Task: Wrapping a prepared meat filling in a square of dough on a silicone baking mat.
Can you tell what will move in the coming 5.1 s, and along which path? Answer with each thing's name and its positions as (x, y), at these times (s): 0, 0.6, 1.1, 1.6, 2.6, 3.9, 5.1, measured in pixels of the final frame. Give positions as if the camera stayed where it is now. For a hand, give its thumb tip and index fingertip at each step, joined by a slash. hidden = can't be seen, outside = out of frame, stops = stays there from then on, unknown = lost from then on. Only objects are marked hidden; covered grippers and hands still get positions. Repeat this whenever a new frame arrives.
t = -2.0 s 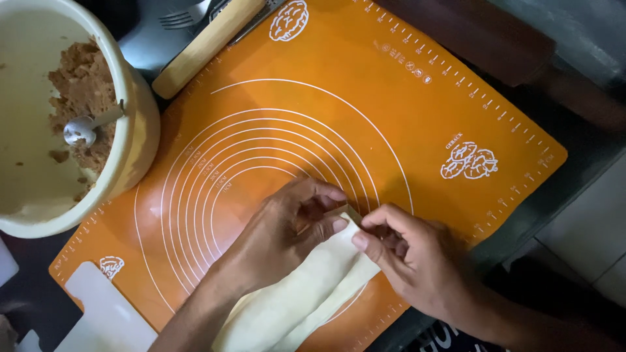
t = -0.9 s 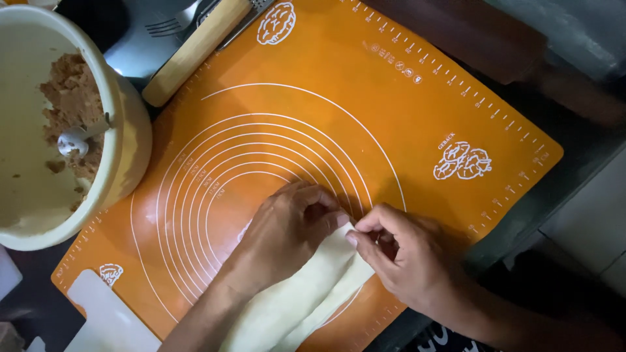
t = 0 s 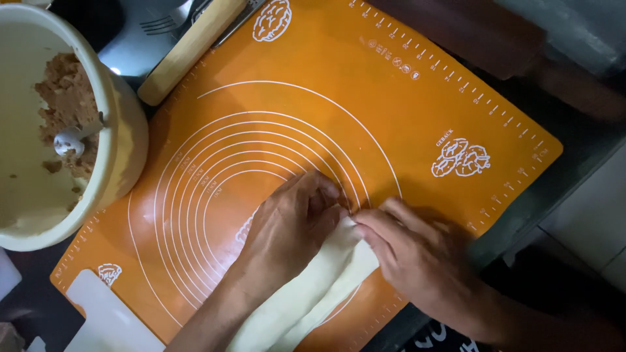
filled pale dough roll: (299, 292) (300, 289) (299, 290) (299, 297) (297, 295) (269, 305) outside
left hand: (338, 212)/(334, 198) (340, 212)/(335, 192) (323, 201)/(325, 189) (316, 236)/(315, 211) (309, 247)/(313, 222) (348, 284)/(346, 253) outside
right hand: (361, 232)/(363, 221) (361, 288)/(355, 226) (357, 292)/(349, 234) (350, 303)/(329, 222) (356, 320)/(342, 220) (371, 302)/(346, 245) outside

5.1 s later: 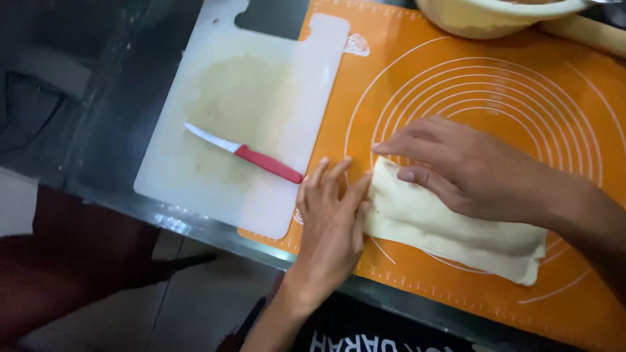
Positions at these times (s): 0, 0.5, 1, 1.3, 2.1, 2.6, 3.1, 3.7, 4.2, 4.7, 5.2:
filled pale dough roll: (453, 223) (448, 205) (449, 204) (436, 208) (416, 216) (425, 214) (428, 209) (427, 204) (433, 200) (432, 209) (427, 216)
left hand: (365, 208)/(367, 182) (366, 206)/(367, 191) (367, 243)/(368, 209) (384, 258)/(381, 221) (342, 214)/(333, 188) (359, 180)/(357, 170) (347, 200)/(359, 163) (352, 205)/(353, 178) (359, 204)/(356, 194) (355, 218)/(346, 195) (362, 241)/(350, 213)
right hand: (404, 180)/(381, 153) (395, 268)/(376, 224) (408, 260)/(381, 221) (421, 212)/(395, 187) (412, 164)/(389, 158) (414, 171)/(385, 165) (400, 175)/(376, 176) (401, 171)/(375, 161) (389, 279)/(372, 222) (381, 262)/(365, 210) (397, 211)/(371, 177)

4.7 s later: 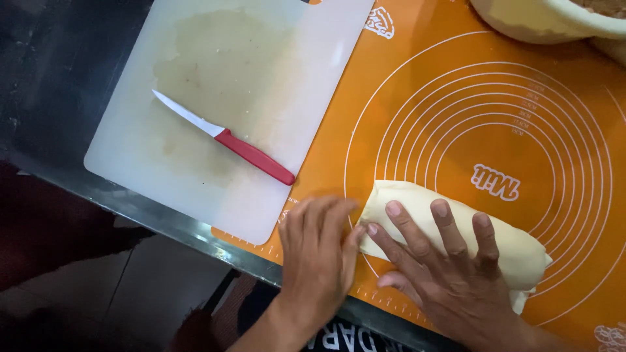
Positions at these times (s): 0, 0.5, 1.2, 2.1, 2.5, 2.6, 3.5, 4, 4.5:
filled pale dough roll: (452, 243) (443, 249) (447, 255) (457, 260) (459, 263) (458, 262) (460, 259) (459, 262) (468, 262)
left hand: (360, 234)/(356, 207) (361, 259)/(355, 227) (378, 279)/(386, 251) (371, 230)/(367, 227) (377, 228)/(360, 233) (377, 229)/(358, 221) (378, 229)/(351, 198) (390, 269)/(381, 219) (400, 265)/(384, 210)
right hand: (376, 283)/(372, 225) (417, 242)/(397, 199) (387, 207)/(368, 194) (382, 208)/(377, 204) (377, 217)/(374, 210) (377, 218)/(374, 212) (374, 210)/(375, 198) (372, 205)/(374, 193) (455, 215)/(442, 195)

